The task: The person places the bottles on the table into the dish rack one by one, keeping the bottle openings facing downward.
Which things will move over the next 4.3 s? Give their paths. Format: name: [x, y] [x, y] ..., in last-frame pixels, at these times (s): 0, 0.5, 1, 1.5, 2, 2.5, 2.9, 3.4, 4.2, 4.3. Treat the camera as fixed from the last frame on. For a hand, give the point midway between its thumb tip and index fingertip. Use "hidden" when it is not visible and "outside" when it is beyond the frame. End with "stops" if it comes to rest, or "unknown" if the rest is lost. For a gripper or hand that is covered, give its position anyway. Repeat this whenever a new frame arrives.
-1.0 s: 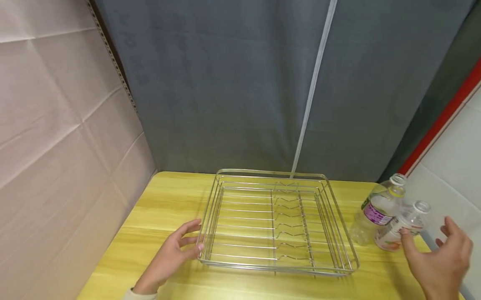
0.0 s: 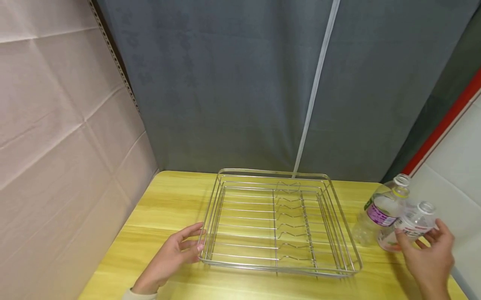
plastic bottle with pink and white label: [404, 228] [406, 228] [411, 228] [421, 227] [431, 223] [432, 223] [427, 220] [405, 215] [356, 211] [348, 211]
left hand: [202, 237] [202, 237] [202, 237] [201, 236] [201, 236] [200, 236] [199, 233] [199, 228] [220, 217] [224, 217]
right hand: [424, 226] [422, 227] [430, 228] [440, 228] [447, 224] [447, 222] [440, 219] [415, 212] [361, 211] [355, 212]

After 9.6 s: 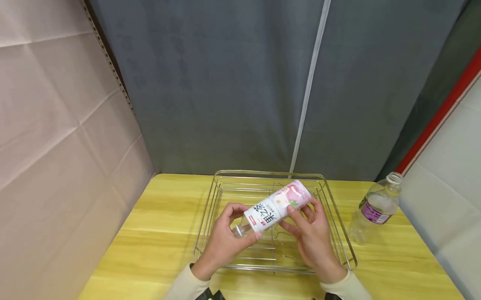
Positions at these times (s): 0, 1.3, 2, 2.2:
plastic bottle with pink and white label: [274, 208] [264, 191] [246, 181] [243, 179]
left hand: [255, 224] [226, 212] [201, 222] [199, 229]
right hand: [295, 202] [285, 177] [261, 163] [256, 161]

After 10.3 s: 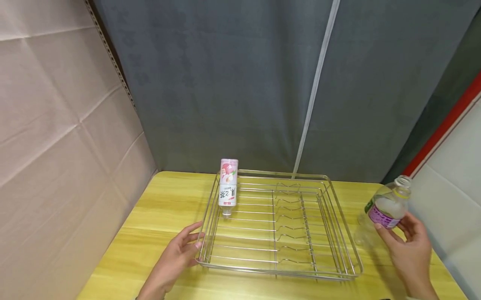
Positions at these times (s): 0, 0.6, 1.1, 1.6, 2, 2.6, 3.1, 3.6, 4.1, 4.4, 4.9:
clear plastic bottle with purple label: [381, 219] [386, 217] [382, 212] [374, 208] [361, 206] [325, 209] [296, 215] [281, 230] [278, 234] [278, 233] [275, 228]
left hand: [201, 234] [200, 234] [196, 227] [196, 218] [209, 217] [232, 219] [248, 215] [263, 220] [271, 232] [269, 231] [264, 226]
right hand: [391, 220] [397, 217] [391, 209] [382, 206] [363, 204] [325, 210] [298, 217] [281, 233] [276, 239] [276, 238] [282, 229]

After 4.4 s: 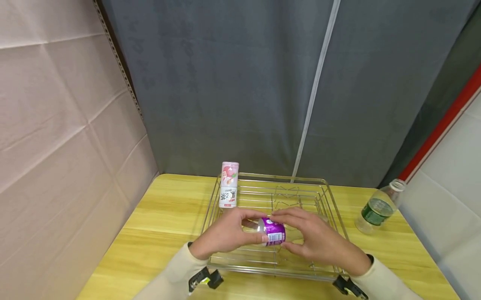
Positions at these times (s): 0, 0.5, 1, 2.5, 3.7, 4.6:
clear plastic bottle with purple label: [277, 230] [275, 225] [268, 213] [278, 213] [275, 201] [267, 186]
left hand: [269, 230] [264, 225] [250, 217] [261, 224] [251, 217] [209, 215]
right hand: [275, 237] [281, 228] [303, 205] [302, 199] [299, 180] [281, 164]

